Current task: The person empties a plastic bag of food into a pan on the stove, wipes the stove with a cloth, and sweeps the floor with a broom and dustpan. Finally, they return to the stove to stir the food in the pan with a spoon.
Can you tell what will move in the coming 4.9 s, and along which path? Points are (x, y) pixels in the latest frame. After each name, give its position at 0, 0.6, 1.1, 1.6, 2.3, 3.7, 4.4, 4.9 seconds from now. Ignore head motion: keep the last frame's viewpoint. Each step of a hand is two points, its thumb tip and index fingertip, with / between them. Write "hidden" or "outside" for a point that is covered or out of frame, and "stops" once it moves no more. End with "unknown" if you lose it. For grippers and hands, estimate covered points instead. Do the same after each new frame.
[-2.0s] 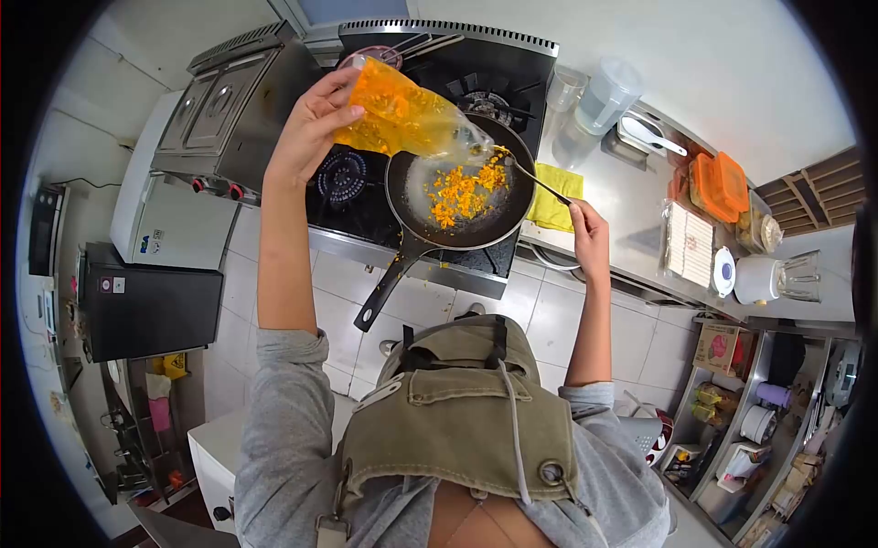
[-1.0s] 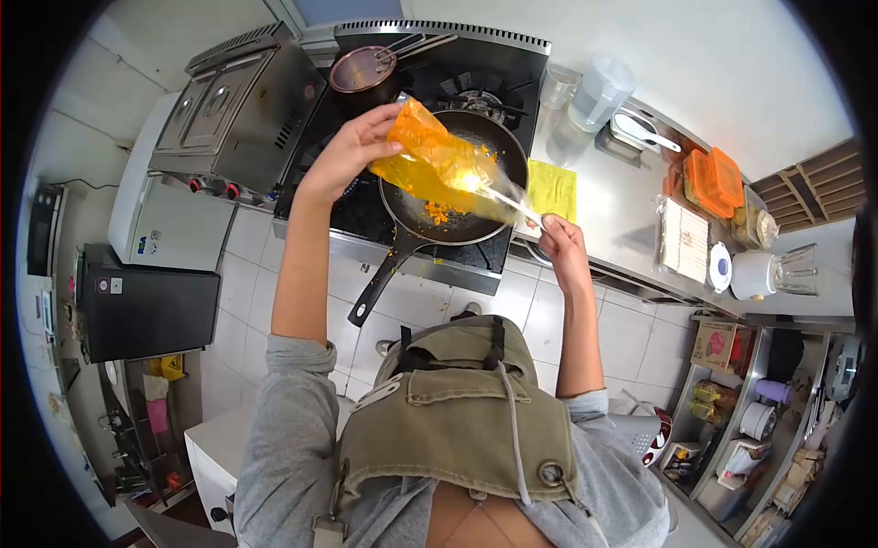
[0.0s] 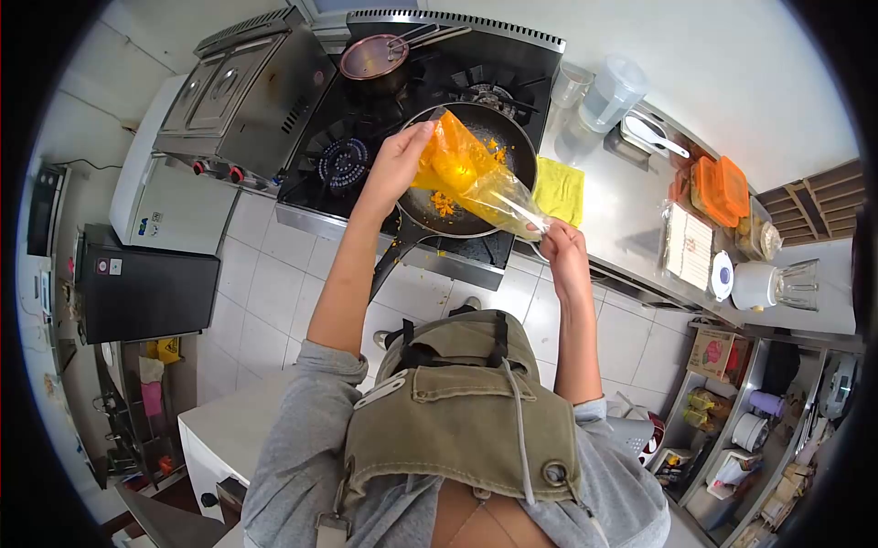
clear plastic bag with orange food: (475, 178) (465, 182) (468, 175) (460, 179) (459, 191) (419, 135) (419, 117) (405, 131)
metal spoon: (505, 201) (491, 216) (484, 210) (480, 207) (481, 229) (516, 197) (477, 194) (510, 163)
left hand: (431, 126)/(443, 128) (422, 132)/(423, 119) (423, 143)/(428, 148) (408, 123)/(418, 136) (407, 126)/(413, 141) (421, 118)/(420, 99) (406, 104)/(394, 98) (386, 119)/(376, 117)
right hand: (548, 221)/(530, 227) (521, 230)/(501, 229) (518, 234)/(497, 226) (509, 230)/(487, 223) (506, 238)/(483, 236) (545, 228)/(546, 226) (500, 195)/(506, 202) (529, 175)/(531, 182)

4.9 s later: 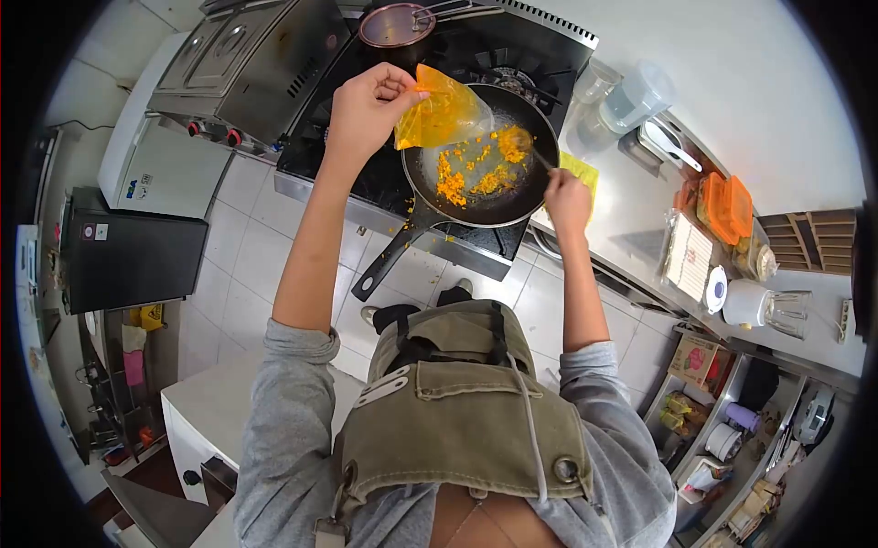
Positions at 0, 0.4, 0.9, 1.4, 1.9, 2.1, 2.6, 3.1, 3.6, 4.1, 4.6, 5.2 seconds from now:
clear plastic bag with orange food: (442, 111) (439, 113) (451, 113) (451, 116) hidden hidden hidden (457, 114) (243, 261) (242, 336) (300, 354) (362, 344)
metal spoon: (536, 156) (535, 169) (517, 186) (521, 187) (514, 205) (513, 204) (512, 201) stops
right hand: (554, 171)/(555, 178) (551, 189)/(550, 194) (548, 205)/(545, 213) (544, 197)/(548, 212) (531, 218)/(529, 234) (531, 216)/(530, 234) (531, 210)/(532, 238) (517, 212)/(520, 214) (402, 318)/(375, 279) (350, 382)/(342, 369) (325, 386)/(325, 366) (380, 353)/(383, 346)

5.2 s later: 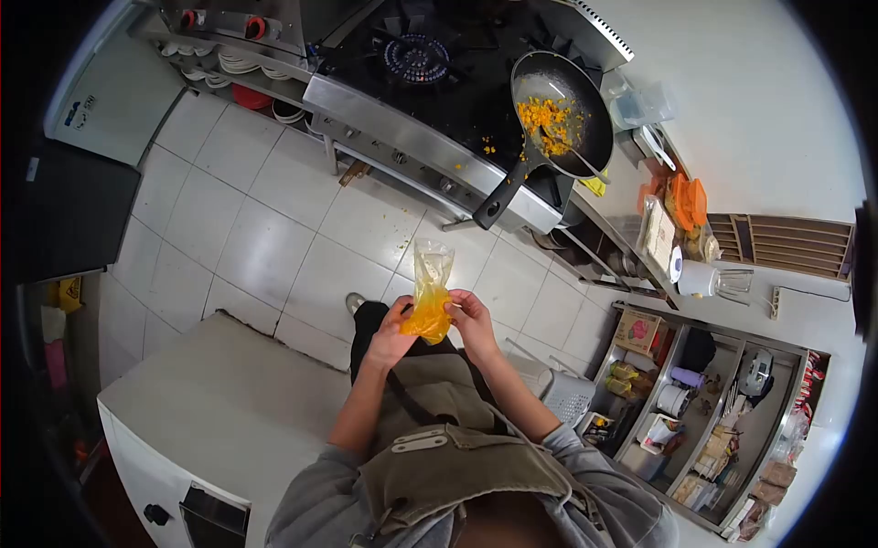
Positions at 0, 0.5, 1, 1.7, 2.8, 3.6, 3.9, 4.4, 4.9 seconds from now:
clear plastic bag with orange food: (431, 293) (432, 199) (436, 188) (442, 189) (441, 189) stops
left hand: (406, 322)/(413, 302) (433, 204)/(432, 193) (438, 186)/(445, 174) stops
right hand: (448, 304)/(449, 295) (482, 192)/(479, 175) (480, 174)/(479, 147) (499, 204)/(497, 180) (491, 200)/(487, 176) (453, 189)/(446, 168) (483, 171)/(483, 149) (474, 169)/(477, 148) (474, 176)/(472, 156)

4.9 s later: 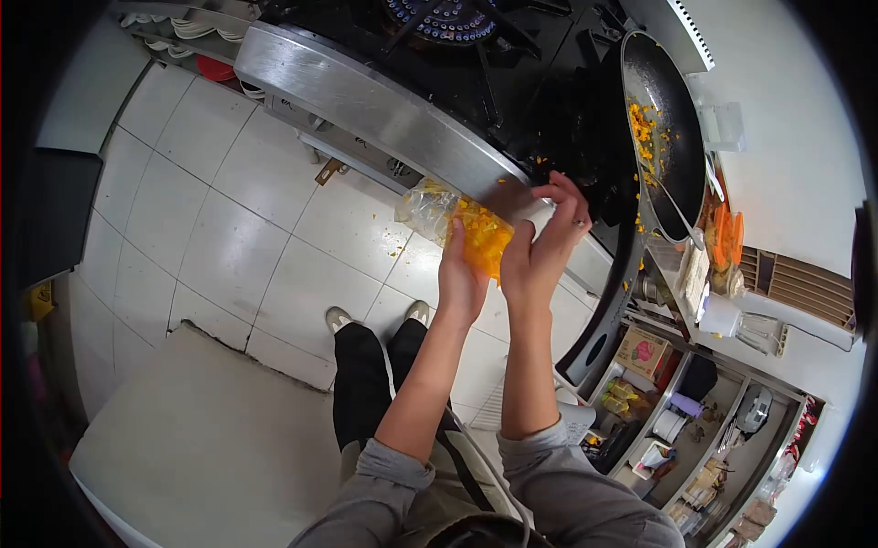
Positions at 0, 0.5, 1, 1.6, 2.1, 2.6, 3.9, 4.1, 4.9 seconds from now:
clear plastic bag with orange food: (458, 225) (461, 226) (461, 226) (461, 227) (458, 223) (449, 228) outside (225, 323) (268, 279)
yellow cloth: hidden hidden hidden hidden hidden hidden (705, 215) (705, 215) (755, 242)
left hand: (453, 221)/(475, 206) (455, 221)/(474, 204) (454, 219)/(473, 204) (455, 219)/(473, 203) (454, 220)/(477, 207) (434, 236)/(460, 220) unknown
right hand: (535, 229)/(539, 193) (547, 213)/(562, 176) (560, 210)/(558, 171) (555, 224)/(547, 182) (516, 253)/(506, 217) (495, 284)/(484, 263) (615, 347)/(580, 326) (653, 244)/(667, 233) (693, 223)/(683, 198)

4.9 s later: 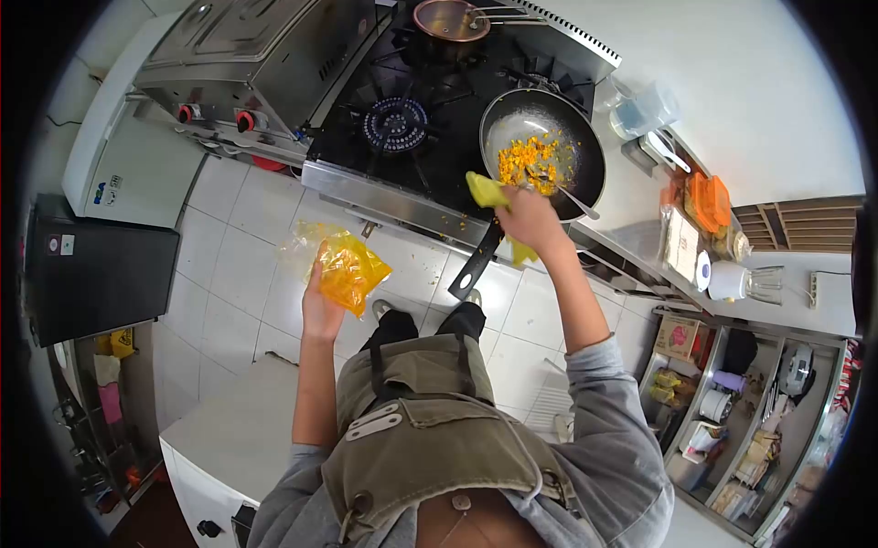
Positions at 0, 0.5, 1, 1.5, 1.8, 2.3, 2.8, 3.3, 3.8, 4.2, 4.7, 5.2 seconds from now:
clear plastic bag with orange food: (338, 266) (271, 291) (276, 297) (273, 282) (276, 280) (256, 296) (252, 302) (272, 301) (268, 362) (272, 350) (274, 343) (276, 343)
black frying pan: (542, 155) (542, 155) (542, 155) (542, 158) (534, 162) (409, 103) (394, 101) stops
yellow cloth: (499, 208) (498, 311) (484, 329) (498, 233) (474, 282) (374, 241) (355, 228) (532, 250) (482, 250) (472, 240) (469, 244) (411, 238)
left hand: (318, 263)/(331, 243) (253, 293)/(260, 274) (255, 301)/(263, 282) (252, 284)/(261, 264) (256, 281)/(268, 261) (237, 299)/(244, 278) (232, 304)/(238, 284) (251, 302)/(259, 283) (250, 357)/(259, 343) (256, 346)/(262, 332) (256, 340)/(264, 326) (262, 341)/(267, 327)
right hand: (503, 210)/(506, 198) (503, 278)/(489, 265) (487, 305)/(476, 296) (525, 234)/(513, 218) (482, 264)/(489, 255) (366, 245)/(386, 221) (352, 225)/(368, 207) (503, 253)/(529, 250) (453, 256)/(474, 237) (412, 259)/(414, 238) (495, 238)/(472, 237) (417, 271)/(417, 259)

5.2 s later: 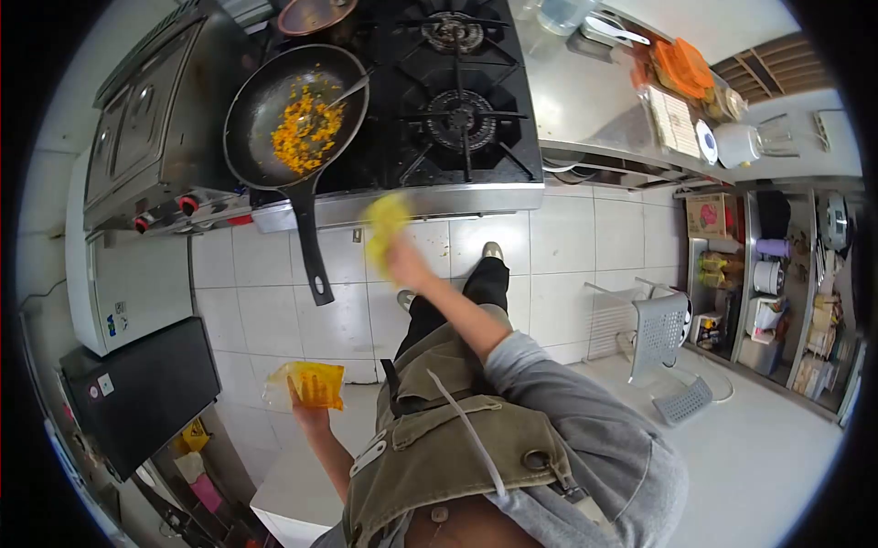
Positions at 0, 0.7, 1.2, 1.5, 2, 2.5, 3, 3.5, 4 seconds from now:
clear plastic bag with orange food: (306, 385) (347, 387) (448, 296) (482, 228) (356, 331) (212, 463) (162, 439) (188, 492) (277, 516)
yellow cloth: (387, 230) (543, 169) (601, 160) (572, 102) (572, 102) (572, 102) hidden hidden hidden
left hand: (291, 389)/(292, 373) (329, 388)/(333, 373) (432, 300)/(436, 285) (472, 239)/(477, 223) (381, 365)/(321, 327) (225, 483)/(195, 464) (157, 443)/(155, 440) (189, 493)/(189, 490) (285, 524)/(278, 518)
right hand: (401, 263)/(396, 251) (554, 165)/(545, 162) (623, 160)/(615, 147) (578, 156)/(571, 129) (426, 319)/(405, 315) (241, 441)/(215, 431) (152, 411)/(147, 406) (172, 482)/(173, 486) (181, 464)/(181, 463)

